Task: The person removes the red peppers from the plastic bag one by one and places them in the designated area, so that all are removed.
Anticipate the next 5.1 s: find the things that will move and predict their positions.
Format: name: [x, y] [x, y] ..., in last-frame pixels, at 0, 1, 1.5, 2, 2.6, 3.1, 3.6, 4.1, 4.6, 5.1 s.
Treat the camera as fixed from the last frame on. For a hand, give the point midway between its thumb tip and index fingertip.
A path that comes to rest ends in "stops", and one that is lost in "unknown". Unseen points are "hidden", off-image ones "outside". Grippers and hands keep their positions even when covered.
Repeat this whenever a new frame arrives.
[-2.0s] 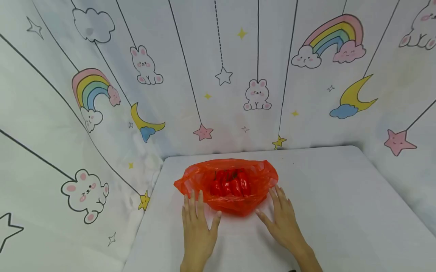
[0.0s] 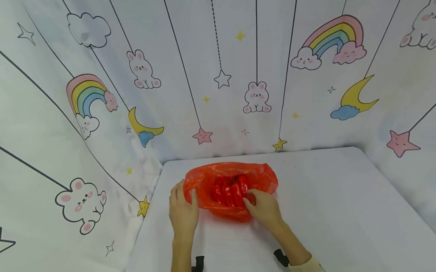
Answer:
red pepper: [238, 190] [238, 192] [238, 191] [239, 191] [240, 192] [246, 189] [259, 183] [274, 178] [284, 177] [293, 180]
left hand: [190, 187] [198, 186] stops
right hand: [247, 198] [239, 203] [239, 206] [243, 204] [243, 202] [250, 196] [261, 190] [277, 184] [288, 184] [298, 185]

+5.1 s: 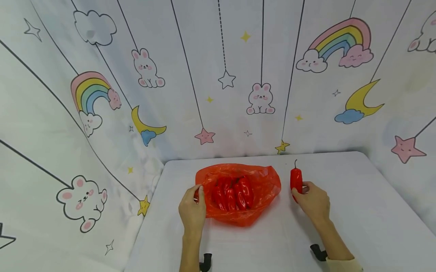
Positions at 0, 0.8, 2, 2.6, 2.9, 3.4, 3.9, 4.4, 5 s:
red pepper: [296, 183] [308, 183] stops
right hand: [300, 189] [312, 188] [316, 187] [313, 176] [302, 175] [278, 181] [261, 189] [253, 193] [251, 199]

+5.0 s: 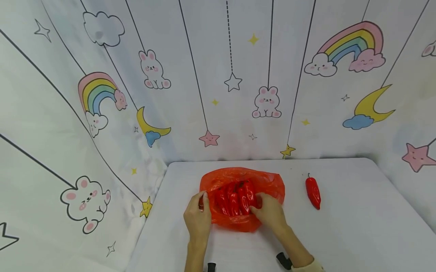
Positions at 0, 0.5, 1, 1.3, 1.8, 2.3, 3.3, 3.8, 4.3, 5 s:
red pepper: [250, 195] [251, 195] [251, 194] [251, 193] [253, 192] [256, 193] [273, 190] [281, 186] [289, 185] [300, 188]
right hand: [255, 204] [254, 206] [255, 204] [257, 202] [261, 200] [266, 202] [284, 200] [291, 198] [299, 196] [308, 198]

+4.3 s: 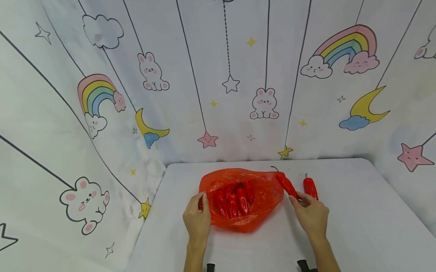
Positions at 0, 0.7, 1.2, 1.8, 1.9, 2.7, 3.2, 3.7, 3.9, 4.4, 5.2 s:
red pepper: [287, 185] [297, 187] [302, 190] [303, 192] [303, 193] [301, 192] stops
right hand: [296, 196] [305, 198] [311, 200] [313, 202] [313, 202] [314, 202] [313, 196] [301, 187] [293, 185] [275, 187] [250, 198]

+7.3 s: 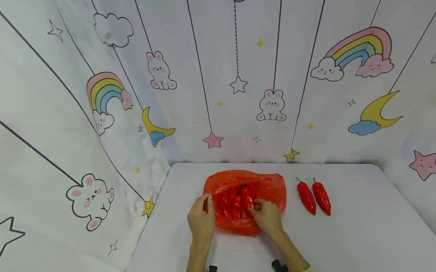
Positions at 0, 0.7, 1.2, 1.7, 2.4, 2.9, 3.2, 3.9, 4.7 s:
red pepper: [248, 199] [248, 197] [251, 196] [256, 195] [264, 194] [273, 192] [280, 190] [291, 194] [298, 200]
right hand: [252, 206] [254, 205] [257, 204] [262, 204] [269, 203] [278, 200] [285, 198] [297, 201] [303, 207]

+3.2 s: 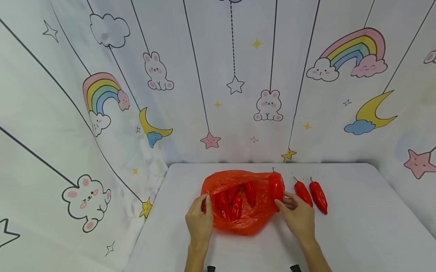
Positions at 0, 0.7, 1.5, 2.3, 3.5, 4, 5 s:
red pepper: [277, 189] [288, 193] [294, 199] [299, 201] [297, 198] stops
right hand: [283, 197] [294, 200] [300, 206] [307, 209] [304, 198] [279, 194] [246, 207]

